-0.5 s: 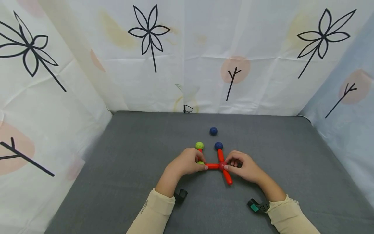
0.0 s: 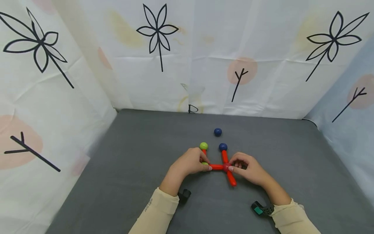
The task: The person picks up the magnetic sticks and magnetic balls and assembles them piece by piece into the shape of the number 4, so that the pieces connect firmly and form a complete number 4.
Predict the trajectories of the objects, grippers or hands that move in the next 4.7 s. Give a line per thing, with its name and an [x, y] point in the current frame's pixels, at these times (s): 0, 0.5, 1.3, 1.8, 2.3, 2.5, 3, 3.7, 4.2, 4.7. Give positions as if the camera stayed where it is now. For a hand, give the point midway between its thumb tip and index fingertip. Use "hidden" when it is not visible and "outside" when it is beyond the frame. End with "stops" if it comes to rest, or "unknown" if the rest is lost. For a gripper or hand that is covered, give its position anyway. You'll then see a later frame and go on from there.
dark blue magnetic ball: [218, 132] [218, 132] [218, 132] [217, 132] [230, 136] [240, 155] [248, 185] [239, 192] [237, 190] [236, 190]
right hand: [229, 168] [230, 165] [225, 132] [215, 131] [227, 137] [237, 155] [246, 185] [237, 193] [235, 191] [233, 186]

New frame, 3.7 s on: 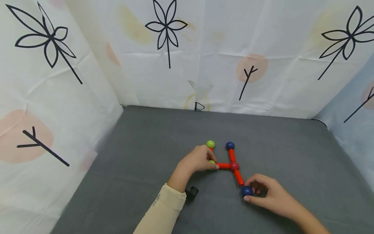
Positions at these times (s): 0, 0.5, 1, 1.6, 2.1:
dark blue magnetic ball: [247, 192] [245, 190] [244, 190] [239, 192] [238, 193]
right hand: [245, 193] [243, 191] [241, 185] [236, 186] [240, 181]

